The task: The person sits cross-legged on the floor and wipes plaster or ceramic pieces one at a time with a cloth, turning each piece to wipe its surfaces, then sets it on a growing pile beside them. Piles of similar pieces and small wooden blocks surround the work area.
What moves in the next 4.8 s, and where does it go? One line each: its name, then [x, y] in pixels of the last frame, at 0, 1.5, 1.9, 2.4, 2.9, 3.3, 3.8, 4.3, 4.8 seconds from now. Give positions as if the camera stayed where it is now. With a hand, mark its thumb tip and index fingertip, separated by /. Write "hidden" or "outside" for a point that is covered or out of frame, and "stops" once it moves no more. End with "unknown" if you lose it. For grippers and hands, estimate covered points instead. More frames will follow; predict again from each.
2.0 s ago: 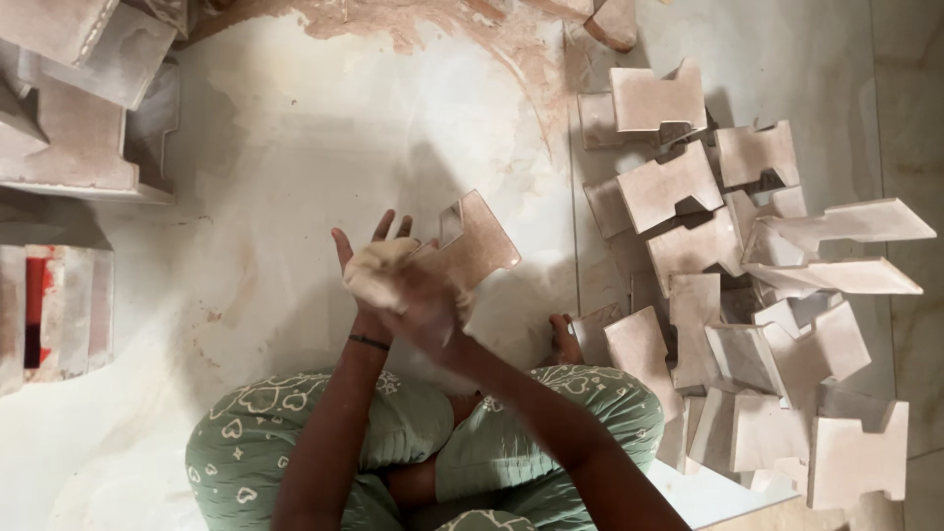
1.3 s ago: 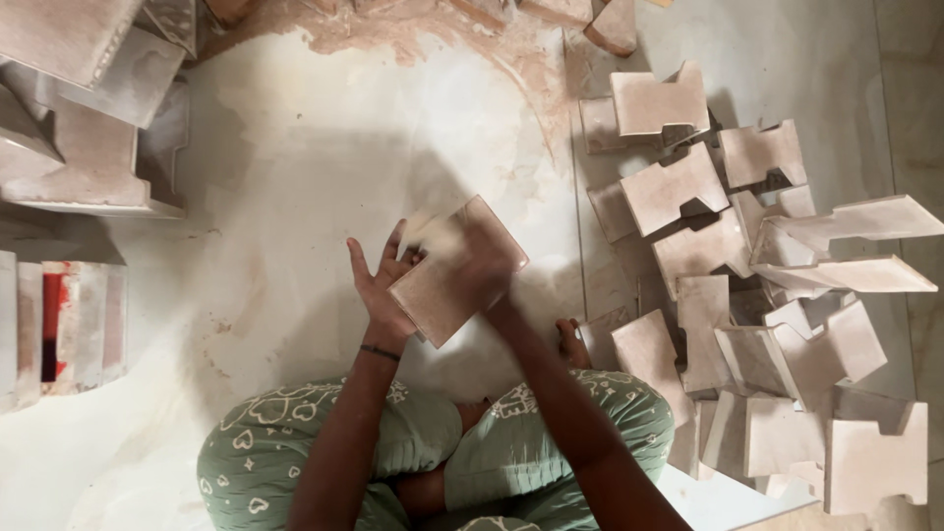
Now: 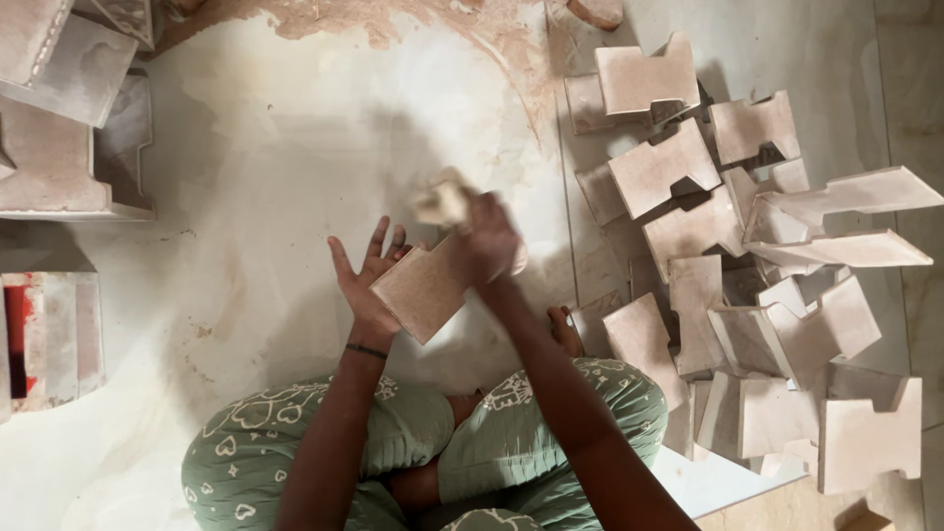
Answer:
cream wiping cloth: [448, 202] [454, 201] [423, 219] [384, 254] [371, 262] [384, 257] [420, 222] [443, 212] [473, 198]
right hand: [444, 224]/[457, 191] [436, 232]/[442, 197] [440, 220]/[450, 195] [387, 273]/[396, 246] [368, 291]/[362, 262] [389, 275]/[384, 255] [408, 251]/[413, 217] [434, 231]/[438, 204] [466, 207]/[477, 184]

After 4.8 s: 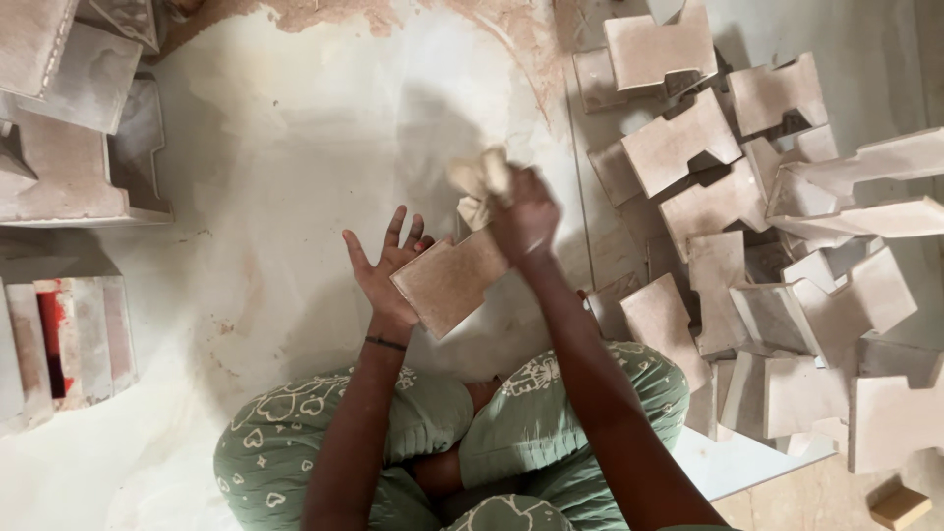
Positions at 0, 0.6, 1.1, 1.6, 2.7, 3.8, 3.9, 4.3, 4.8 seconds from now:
notched pinkish-beige box piece: [456, 268] [449, 272] [462, 241] [459, 240] [463, 238] [454, 237] [460, 244] [476, 245] [471, 208]
cream wiping cloth: [484, 183] [450, 193] [530, 175] [582, 171] [445, 196] [434, 203] [446, 201] [462, 196] [455, 197]
left hand: [331, 218]/[408, 189] [317, 227]/[381, 198] [458, 251]/[423, 217] [474, 274]/[444, 221] [474, 260]/[440, 199] [476, 267]/[444, 214] [485, 274]/[460, 222] [490, 256]/[469, 213] [488, 236]/[456, 180]
right hand: [477, 192]/[486, 168] [443, 208]/[464, 180] [579, 165]/[559, 149] [660, 153]/[613, 119] [454, 240]/[453, 201] [452, 237]/[450, 188] [458, 224]/[472, 170] [474, 228]/[484, 180] [491, 217]/[492, 191]

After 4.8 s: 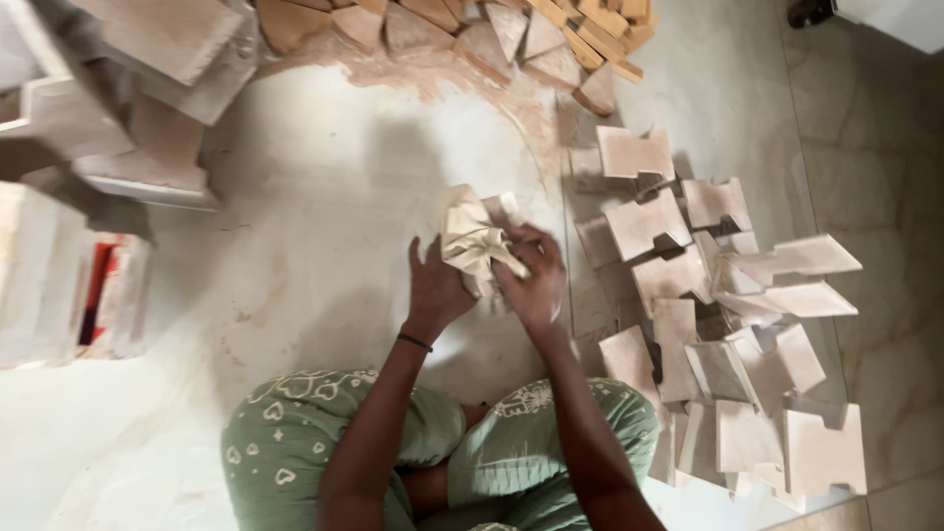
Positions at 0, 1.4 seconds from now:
cream wiping cloth: [474, 239] [559, 309]
left hand: [495, 276]/[478, 225] [500, 303]/[473, 204]
right hand: [501, 260]/[506, 239] [577, 278]/[569, 253]

